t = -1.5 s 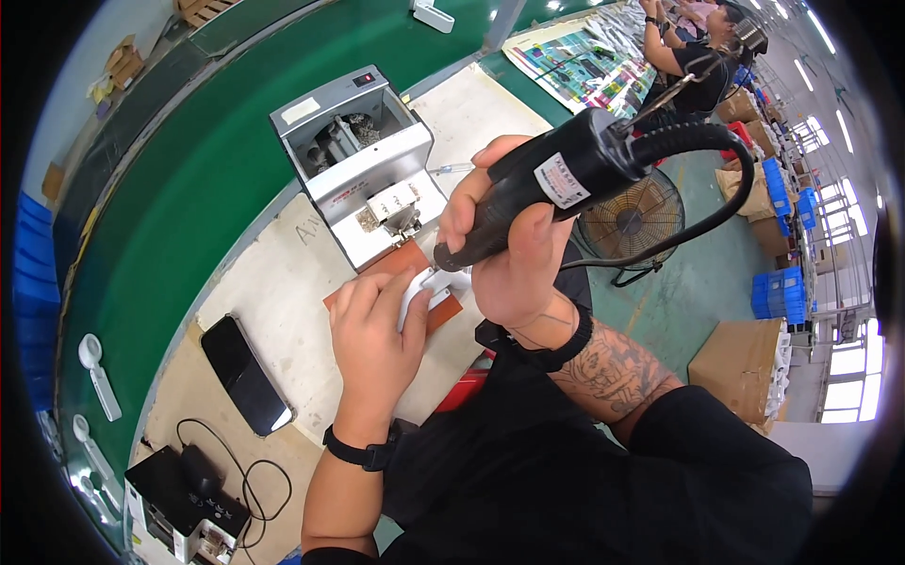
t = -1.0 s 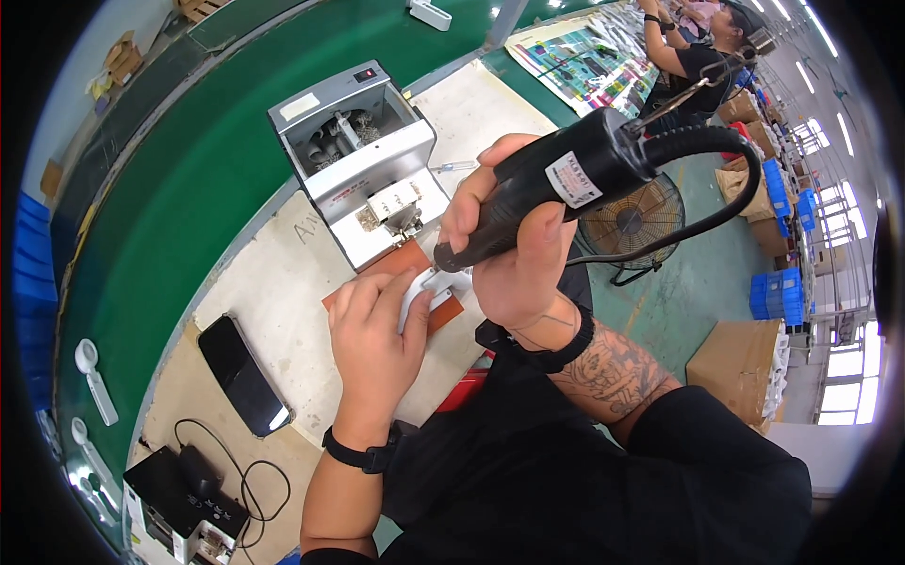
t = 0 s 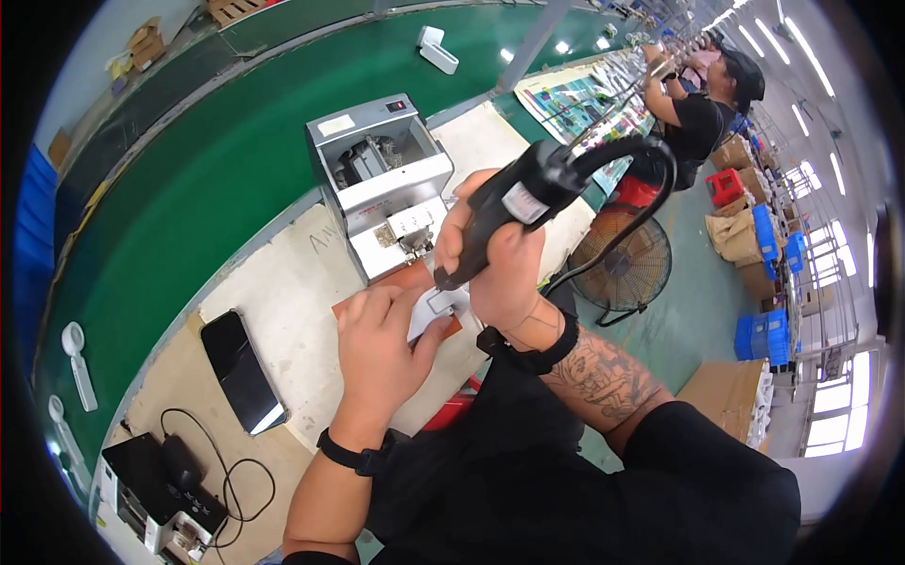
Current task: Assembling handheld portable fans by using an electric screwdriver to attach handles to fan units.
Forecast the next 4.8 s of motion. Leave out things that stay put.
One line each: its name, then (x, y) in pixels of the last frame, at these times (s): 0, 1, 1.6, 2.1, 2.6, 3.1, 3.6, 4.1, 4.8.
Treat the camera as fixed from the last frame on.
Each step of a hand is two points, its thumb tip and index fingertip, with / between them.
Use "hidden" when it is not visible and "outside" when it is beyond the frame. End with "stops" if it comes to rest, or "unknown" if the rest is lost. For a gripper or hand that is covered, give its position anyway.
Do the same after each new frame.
black electric screwdriver: (509, 212) (563, 231) (540, 255) (535, 239) (628, 205) (562, 200) (574, 224) (579, 223) (605, 211)
white handheld fan: (436, 305) (437, 300) (435, 299) (435, 304) (327, 313) (177, 198) hidden hidden (133, 262)
white handheld fan: (436, 51) (436, 51) (436, 51) (436, 51) (436, 51) (436, 51) (436, 51) outside (382, 161)
left hand: (439, 322)/(428, 295) (441, 325)/(423, 294) (441, 324)/(423, 291) (439, 328)/(426, 289) (331, 367)/(308, 325) (193, 227)/(178, 207) (355, 69)/(351, 58) (391, 55)/(384, 54) (307, 226)/(295, 188)
right hand: (519, 242)/(466, 190) (593, 258)/(509, 206) (547, 301)/(490, 234) (533, 280)/(492, 217) (593, 225)/(606, 204) (543, 226)/(558, 218) (540, 231)/(550, 220) (544, 226)/(552, 215) (556, 239)/(560, 209)

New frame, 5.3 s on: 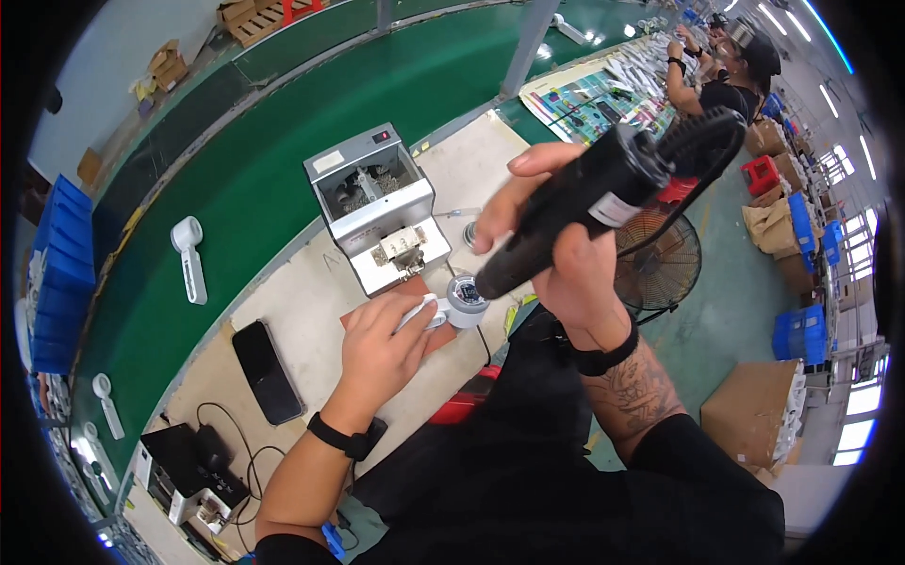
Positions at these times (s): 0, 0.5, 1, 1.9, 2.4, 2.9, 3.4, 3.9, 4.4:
black electric screwdriver: (573, 209) (453, 182) (434, 208) (461, 248) (453, 275) (471, 207) (444, 223) (499, 256) (486, 269)
white handheld fan: (447, 307) (432, 302) (423, 304) (415, 317) (416, 333) (426, 309) stops
left hand: (429, 334)/(436, 307) (421, 326)/(421, 308) (431, 334)/(432, 314) (432, 341)/(428, 319) (438, 340)/(421, 308) (433, 334)/(417, 308) (434, 333)/(420, 308) (437, 330)/(422, 307) (440, 328)/(426, 304)
right hand: (552, 247)/(513, 160) (505, 199)/(404, 171) (455, 225)/(399, 201) (491, 268)/(435, 237) (501, 283)/(444, 247) (515, 222)/(433, 186) (466, 233)/(413, 203) (537, 277)/(452, 237) (504, 313)/(444, 261)

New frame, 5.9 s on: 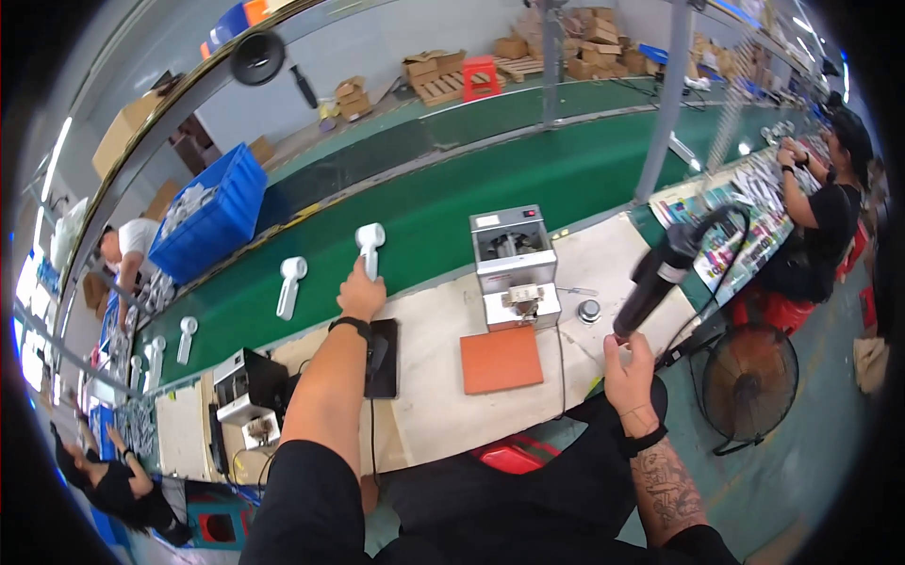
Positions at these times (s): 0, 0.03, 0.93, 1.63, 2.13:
black electric screwdriver: (655, 280) (663, 278) (501, 281) (510, 277) (499, 276)
white handheld fan: (371, 247) (385, 244) (419, 268) stops
left hand: (388, 277)/(369, 259) (389, 273)/(367, 256) (670, 484)/(654, 486) (668, 486)/(661, 488) (660, 485)/(659, 494)
right hand: (612, 345)/(622, 343) (612, 347)/(624, 341) (525, 312)/(544, 295) (510, 338)/(530, 316) (508, 334)/(529, 311)

